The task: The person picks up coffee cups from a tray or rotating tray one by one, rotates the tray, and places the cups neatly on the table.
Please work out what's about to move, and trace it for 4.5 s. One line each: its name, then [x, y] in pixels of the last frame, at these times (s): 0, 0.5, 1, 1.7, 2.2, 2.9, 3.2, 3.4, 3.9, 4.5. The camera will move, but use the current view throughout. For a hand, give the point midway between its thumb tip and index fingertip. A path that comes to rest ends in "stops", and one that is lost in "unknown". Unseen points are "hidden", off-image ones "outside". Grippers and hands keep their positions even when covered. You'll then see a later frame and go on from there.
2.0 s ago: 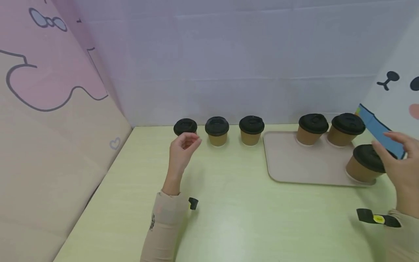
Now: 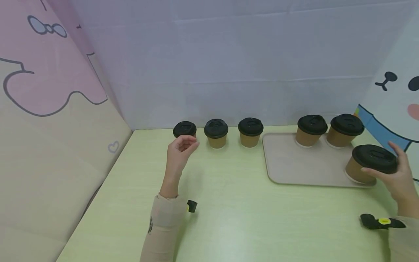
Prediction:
brown paper coffee cup with black lid: [369, 163] [369, 164] [368, 164] [368, 164] [367, 163] [369, 161] [372, 159] [371, 159] [371, 157] [363, 154]
right hand: [377, 155] [381, 155] [379, 155] [374, 158] [374, 157] [377, 154] [379, 152] [377, 152] [379, 152] [370, 150]

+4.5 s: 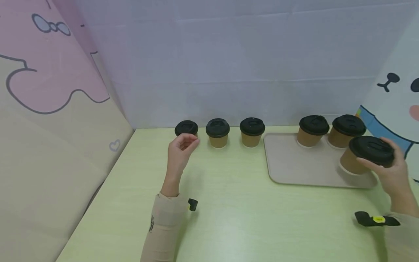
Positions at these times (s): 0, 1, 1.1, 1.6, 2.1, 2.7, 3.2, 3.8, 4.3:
brown paper coffee cup with black lid: [365, 155] [355, 154] [354, 154] [344, 152] [339, 150] [326, 147] [316, 150] [299, 151] [293, 149]
right hand: [372, 151] [361, 149] [359, 149] [348, 145] [342, 142] [329, 140] [318, 143] [299, 145] [294, 143]

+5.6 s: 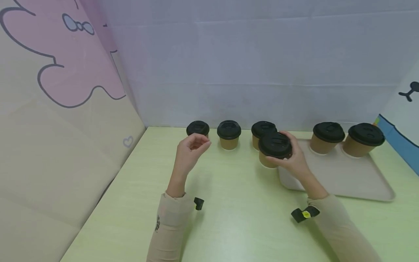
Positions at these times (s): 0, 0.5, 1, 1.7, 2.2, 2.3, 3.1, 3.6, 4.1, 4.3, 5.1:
brown paper coffee cup with black lid: [274, 150] [257, 149] [247, 147] [231, 148] [223, 148] [221, 148] [210, 149] [204, 149] [197, 151] [195, 151] [190, 153]
left hand: [209, 142] [207, 141] [203, 140] [196, 138] [194, 138] stops
right hand: [275, 144] [257, 144] [247, 143] [230, 143] [222, 142] [220, 143] [209, 144] [203, 145] [195, 145] [193, 146] [187, 148]

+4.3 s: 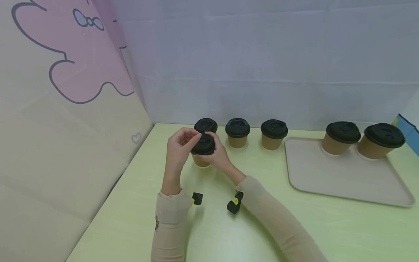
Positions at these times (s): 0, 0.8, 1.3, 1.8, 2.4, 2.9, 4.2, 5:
brown paper coffee cup with black lid: [202, 149] [197, 151] [197, 153] stops
right hand: [201, 144] [195, 146] [194, 148] [194, 149] [193, 149] [192, 150] [201, 150] [215, 151]

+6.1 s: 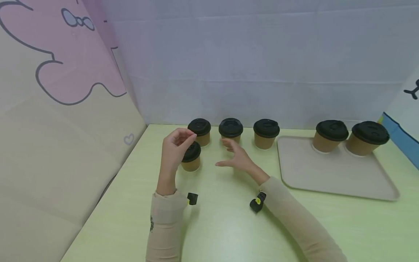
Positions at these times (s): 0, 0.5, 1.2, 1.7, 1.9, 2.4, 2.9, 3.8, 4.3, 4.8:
right hand: [219, 151] [227, 149] [241, 147] [259, 145] [266, 142] [286, 137] [310, 137] [359, 127] stops

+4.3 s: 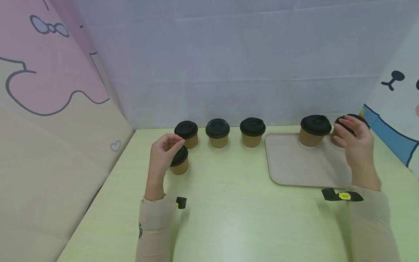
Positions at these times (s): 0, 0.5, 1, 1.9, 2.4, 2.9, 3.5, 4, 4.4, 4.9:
left hand: [182, 141] [183, 141] [184, 142] [186, 142] [216, 140] [263, 137] [285, 137] [297, 131] [300, 127] [305, 125]
right hand: [340, 121] [341, 122] [342, 122] [344, 122] [353, 120] [355, 119] [361, 119] stops

